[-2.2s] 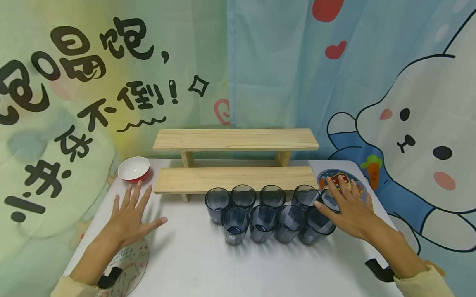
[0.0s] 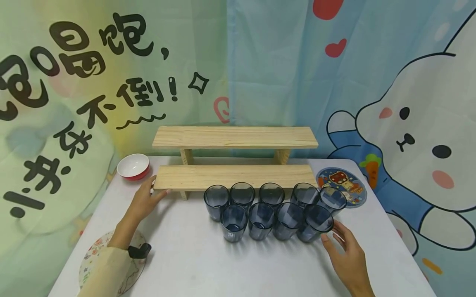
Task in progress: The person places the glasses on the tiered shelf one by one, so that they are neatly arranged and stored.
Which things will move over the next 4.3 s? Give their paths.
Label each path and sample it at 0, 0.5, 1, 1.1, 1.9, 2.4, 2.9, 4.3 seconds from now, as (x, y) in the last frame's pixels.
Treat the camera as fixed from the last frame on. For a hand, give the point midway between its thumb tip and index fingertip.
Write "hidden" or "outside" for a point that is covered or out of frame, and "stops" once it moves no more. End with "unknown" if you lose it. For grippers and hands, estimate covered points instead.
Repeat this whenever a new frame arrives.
blue-gray drinking glass: (315, 224) (316, 224) (315, 224) (315, 224) (316, 225) (318, 228) (325, 225) (282, 159)
right hand: (331, 222) (319, 225) (316, 224) (316, 224) (316, 224) (320, 227) (328, 226) (284, 160)

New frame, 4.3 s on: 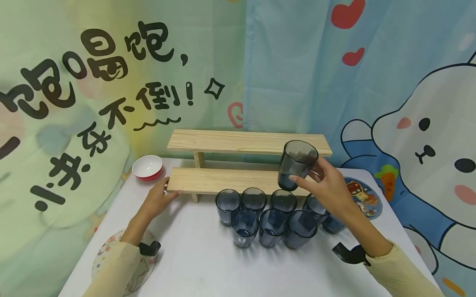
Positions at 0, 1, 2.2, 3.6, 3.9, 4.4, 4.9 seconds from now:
blue-gray drinking glass: (297, 165) (242, 125) (200, 121) (183, 122) stops
right hand: (299, 166) (247, 125) (207, 119) (191, 121) (190, 121) (196, 122) (233, 126)

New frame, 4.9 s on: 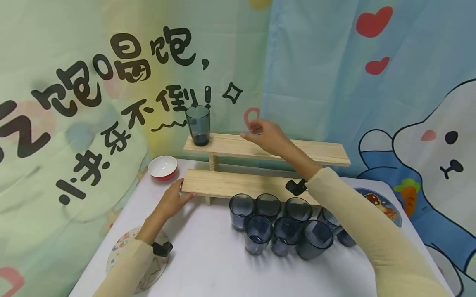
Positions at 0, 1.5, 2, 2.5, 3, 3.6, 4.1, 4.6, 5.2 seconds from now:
blue-gray drinking glass: (315, 239) (315, 239) (315, 239) (316, 234) (317, 235) (318, 236) (319, 237) (327, 235) (340, 212)
right hand: (250, 130) (337, 226) (325, 241) (318, 240) (317, 237) (317, 237) (318, 239) (325, 237) (332, 214)

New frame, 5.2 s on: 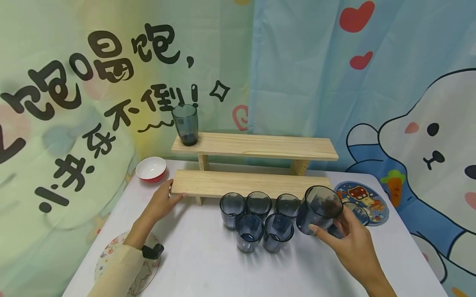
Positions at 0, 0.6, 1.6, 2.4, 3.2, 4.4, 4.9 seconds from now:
blue-gray drinking glass: (319, 210) (298, 174) (252, 135) (230, 122) (218, 124) stops
right hand: (321, 209) (300, 176) (259, 135) (235, 121) (226, 121) (234, 118) (275, 116)

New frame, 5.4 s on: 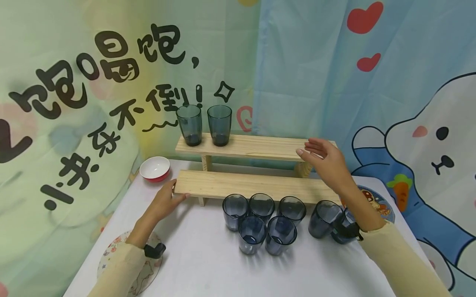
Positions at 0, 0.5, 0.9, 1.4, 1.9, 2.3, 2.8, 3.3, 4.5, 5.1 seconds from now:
blue-gray drinking glass: (280, 235) (280, 235) (280, 235) (280, 235) (280, 235) (280, 236) (281, 236) (283, 238) (301, 178) (277, 139)
right hand: (307, 144) (311, 195) (308, 224) (292, 235) (287, 233) (287, 233) (286, 233) (288, 234) (306, 177) (282, 138)

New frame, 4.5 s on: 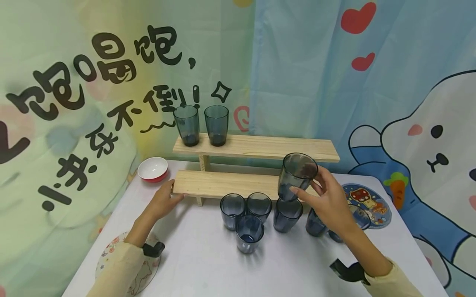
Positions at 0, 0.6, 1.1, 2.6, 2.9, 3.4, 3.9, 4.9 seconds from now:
blue-gray drinking glass: (297, 177) (273, 138) (258, 127) (251, 127) stops
right hand: (302, 176) (279, 137) (265, 124) (260, 124) (273, 128) (299, 166) (278, 221) (254, 232)

